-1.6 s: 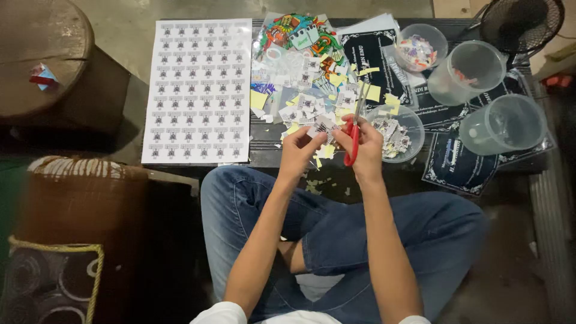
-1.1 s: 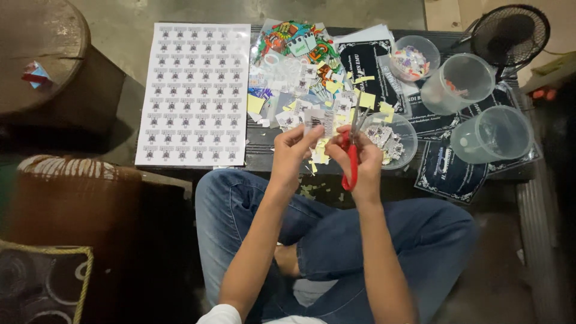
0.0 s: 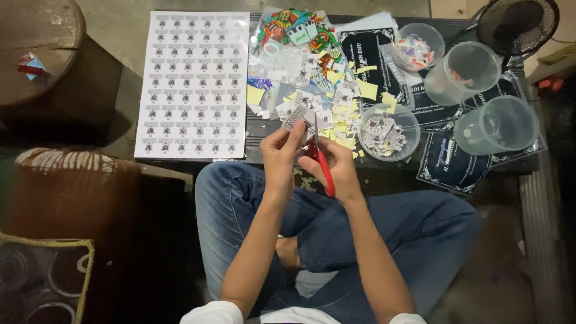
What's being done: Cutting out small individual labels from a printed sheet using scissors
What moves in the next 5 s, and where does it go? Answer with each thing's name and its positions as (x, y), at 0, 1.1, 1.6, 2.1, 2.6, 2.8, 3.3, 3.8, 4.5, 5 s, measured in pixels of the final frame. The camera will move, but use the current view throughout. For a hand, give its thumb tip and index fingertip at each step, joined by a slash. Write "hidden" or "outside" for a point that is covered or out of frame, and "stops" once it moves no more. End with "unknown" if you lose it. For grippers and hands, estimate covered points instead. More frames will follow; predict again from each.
small printed paper label: (301, 121) (303, 128) (297, 123) (297, 119) (299, 122) (299, 120) (298, 123) (301, 128) (304, 131) (300, 134)
left hand: (302, 123)/(301, 148) (306, 135)/(308, 142) (298, 130)/(299, 145) (300, 128)/(304, 140) (297, 126)/(300, 138) (298, 126)/(299, 140) (298, 127)/(297, 147) (310, 138)/(304, 152) (312, 140)/(307, 146) (299, 134)/(300, 147)
right hand: (292, 160)/(300, 149) (304, 157)/(306, 162) (301, 158)/(305, 167) (303, 160)/(311, 172) (299, 165)/(310, 176) (299, 163)/(312, 177) (297, 164)/(311, 181) (306, 160)/(314, 177) (304, 157)/(315, 175) (300, 157)/(307, 178)

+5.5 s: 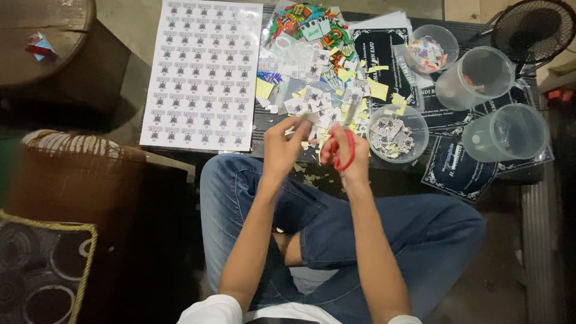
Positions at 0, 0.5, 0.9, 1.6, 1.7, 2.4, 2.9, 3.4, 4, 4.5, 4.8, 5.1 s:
red-handled scissors: (346, 133) (357, 135) (357, 136) (365, 120) (360, 136) (337, 160) (335, 161) (335, 162) (337, 160) (333, 163) stops
small printed paper label: (308, 121) (326, 125) (310, 117) (304, 114) (303, 114) (319, 125) (318, 124) (317, 124) (316, 122) stops
left hand: (306, 121)/(310, 123) (320, 126)/(323, 134) (301, 121)/(309, 131) (302, 124)/(307, 129) (301, 125)/(306, 131) (315, 133)/(319, 137) stops
right hand: (335, 126)/(327, 136) (333, 133)/(342, 127) (337, 151)/(335, 116) (346, 144)/(352, 111) (345, 159)/(346, 128) (338, 185)/(323, 165) (337, 186)/(319, 162) (337, 182)/(323, 170) (339, 184)/(326, 173) (333, 181)/(328, 179) (329, 178)/(331, 180) (329, 176)/(325, 180)

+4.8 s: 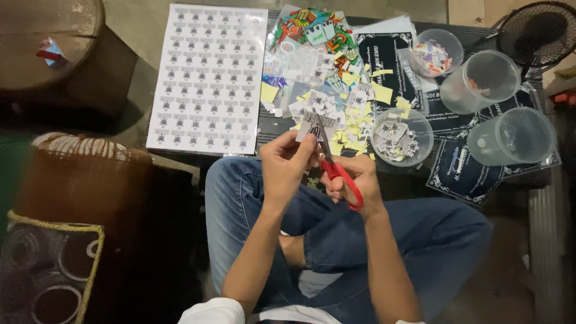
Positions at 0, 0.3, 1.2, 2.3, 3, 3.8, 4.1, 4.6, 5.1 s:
small printed paper label: (316, 127) (318, 127) (313, 125) (319, 128) (318, 135) (332, 148) (331, 148) (333, 147) (320, 142)
left hand: (313, 137)/(318, 143) (315, 137)/(319, 142) (313, 132)/(317, 142) (320, 135)/(322, 149) (314, 133)/(317, 134) (323, 140)/(325, 146) (324, 143)/(325, 151) (323, 142)/(324, 150) (309, 130)/(316, 133)
right hand: (331, 185)/(333, 186) (331, 183)/(327, 187) (326, 180)/(325, 189) (318, 175)/(329, 188) (317, 175)/(331, 190) (313, 169)/(319, 189) (318, 170)/(323, 185) (316, 169)/(318, 177) (323, 166)/(326, 161)

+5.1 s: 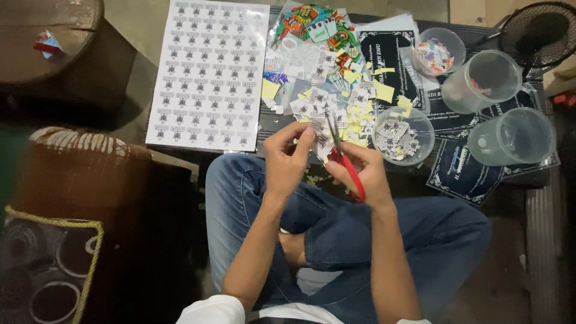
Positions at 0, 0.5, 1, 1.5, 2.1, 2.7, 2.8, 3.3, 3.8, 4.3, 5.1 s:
red-handled scissors: (340, 157) (345, 166) (343, 167) (343, 167) (342, 168) (334, 165) (335, 166) (331, 166) (335, 170) (329, 167) (328, 167)
small printed paper label: (322, 140) (324, 152) (326, 157) (325, 158) (334, 155) (318, 153) (320, 154) (309, 152) (304, 153) (310, 150) (310, 149)
left hand: (311, 127)/(318, 130) (323, 137)/(328, 138) (323, 137)/(326, 137) (324, 140)/(328, 138) (327, 141)/(332, 144) (315, 136)/(319, 138) (317, 137)/(322, 138) (311, 137)/(314, 140) (309, 138)/(311, 142) (310, 137)/(314, 140) (315, 136)/(315, 136)
right hand: (325, 164)/(328, 158) (329, 170)/(328, 166) (327, 174)/(328, 163) (327, 174)/(326, 163) (321, 169)/(323, 183) (321, 172)/(328, 186) (320, 170)/(326, 185) (319, 174)/(327, 186) (324, 179)/(320, 173) (316, 170)/(321, 184) (313, 167)/(320, 187)

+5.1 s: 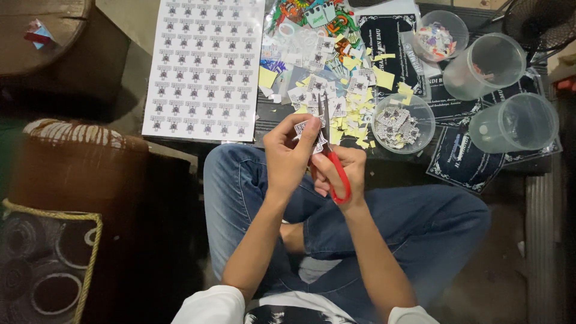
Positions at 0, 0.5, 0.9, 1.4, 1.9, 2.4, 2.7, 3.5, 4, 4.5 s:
red-handled scissors: (328, 154) (348, 141) (360, 126) (412, 89) (365, 99) (399, 97) (406, 97) (390, 104) (380, 116) (346, 137)
small printed paper label: (311, 136) (309, 128) (326, 136) hidden hidden hidden hidden hidden hidden hidden
small printed paper label: hidden hidden hidden (356, 87) (330, 94) (353, 82) (351, 73) (338, 100) (329, 100) (317, 100)
left hand: (315, 122)/(316, 122) (317, 121)/(318, 125) (330, 135)/(332, 135) (338, 93)/(347, 100) (337, 89)/(338, 102) (357, 85)/(348, 99) (359, 75)/(354, 91) (344, 102)/(341, 116) (341, 106)/(337, 117) (333, 101)/(330, 112)
right hand: (314, 154)/(321, 175) (332, 139)/(329, 143) (334, 137)/(341, 116) (381, 87)/(396, 71) (341, 103)/(350, 88) (367, 94)/(377, 81) (371, 96)/(384, 81) (362, 104)/(370, 93) (350, 116)/(358, 98) (327, 147)/(327, 130)

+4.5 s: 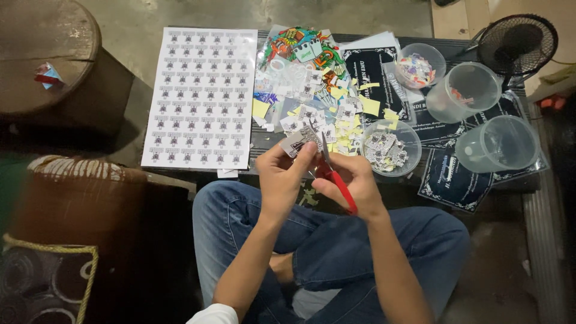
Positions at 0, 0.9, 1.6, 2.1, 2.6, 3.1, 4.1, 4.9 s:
left hand: (314, 142)/(313, 152) (316, 145)/(315, 149) (317, 145)/(316, 154) (313, 142)/(312, 151) (309, 141)/(308, 154) (307, 143)/(304, 160) (304, 142)/(302, 158) (303, 143)/(299, 154)
right hand: (313, 182)/(312, 166) (319, 181)/(318, 170) (317, 179)/(315, 170) (317, 181)/(319, 181) (310, 177)/(318, 191) stops

